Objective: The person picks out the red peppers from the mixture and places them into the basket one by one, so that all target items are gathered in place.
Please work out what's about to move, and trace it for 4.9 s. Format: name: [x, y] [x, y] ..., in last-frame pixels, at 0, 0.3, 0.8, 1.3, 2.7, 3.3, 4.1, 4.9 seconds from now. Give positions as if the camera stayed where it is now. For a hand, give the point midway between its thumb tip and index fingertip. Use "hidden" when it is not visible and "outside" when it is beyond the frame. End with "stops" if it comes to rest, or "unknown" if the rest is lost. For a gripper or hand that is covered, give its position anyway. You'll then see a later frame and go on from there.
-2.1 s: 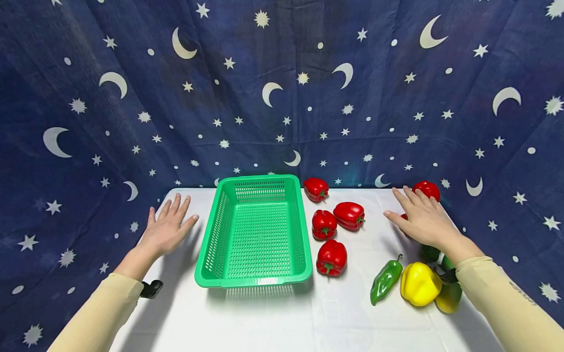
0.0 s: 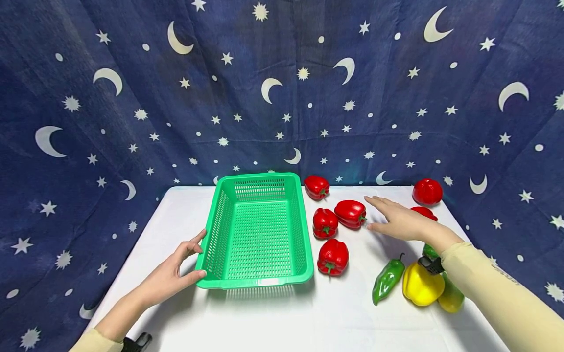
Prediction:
left hand: [203, 264] [202, 271] [202, 274] stops
right hand: [369, 214] [368, 210] [365, 204] [359, 207] [357, 215] stops

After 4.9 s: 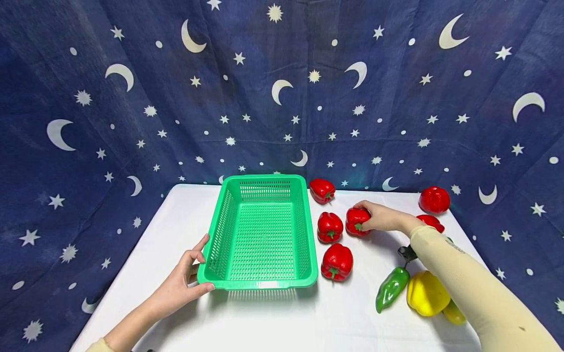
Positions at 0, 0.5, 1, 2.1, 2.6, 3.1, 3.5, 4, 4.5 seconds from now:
red bell pepper: [359, 222] [358, 222] [360, 219] [348, 196] [327, 190] [301, 185] [281, 182] [263, 179] [252, 181]
right hand: [359, 220] [359, 219] [362, 216] [350, 193] [330, 187] [303, 182] [282, 178] [263, 175] [251, 176]

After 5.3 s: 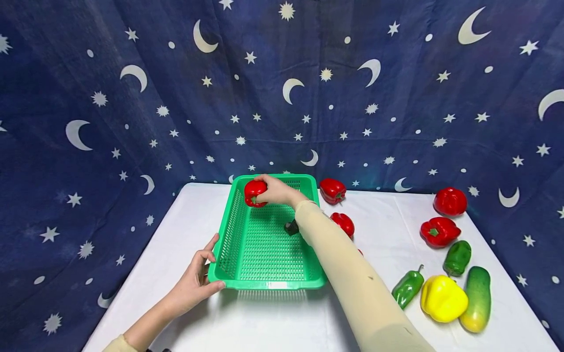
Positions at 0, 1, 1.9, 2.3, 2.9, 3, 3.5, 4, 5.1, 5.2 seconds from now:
red bell pepper: [256, 194] [255, 206] stops
right hand: [256, 191] [255, 203] [258, 203] [266, 195] [279, 191] [283, 190] [305, 191] [322, 195] [342, 212] [343, 214]

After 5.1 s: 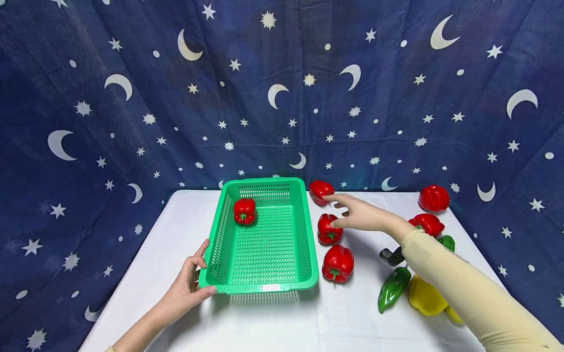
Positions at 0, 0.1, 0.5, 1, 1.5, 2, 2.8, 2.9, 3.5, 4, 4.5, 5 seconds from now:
right hand: [329, 212] [330, 214] [333, 218] [333, 221] [334, 221] [336, 222] [336, 223] stops

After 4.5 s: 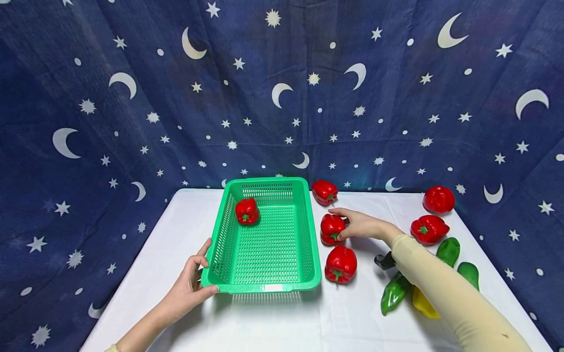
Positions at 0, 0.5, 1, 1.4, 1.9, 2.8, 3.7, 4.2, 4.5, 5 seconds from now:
red bell pepper: [333, 230] [333, 230] [333, 230] [333, 229] [332, 229] [335, 227] [338, 207] [326, 198] [314, 195] [298, 193]
right hand: [336, 225] [336, 226] [335, 226] [335, 226] [335, 226] [336, 223] [341, 205] [327, 195] [316, 193] [300, 190]

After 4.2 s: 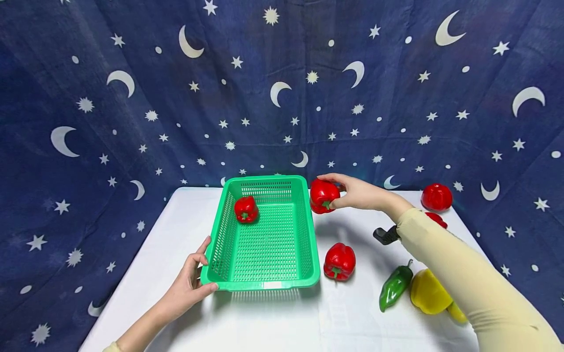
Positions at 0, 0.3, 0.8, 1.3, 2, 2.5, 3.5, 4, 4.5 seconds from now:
red bell pepper: [324, 196] [313, 193] [297, 191] [281, 189] [266, 187] [261, 190] [266, 204] [267, 207] [267, 210]
right hand: [326, 193] [314, 191] [298, 188] [281, 185] [267, 184] [262, 187] [268, 200] [267, 205] [269, 206]

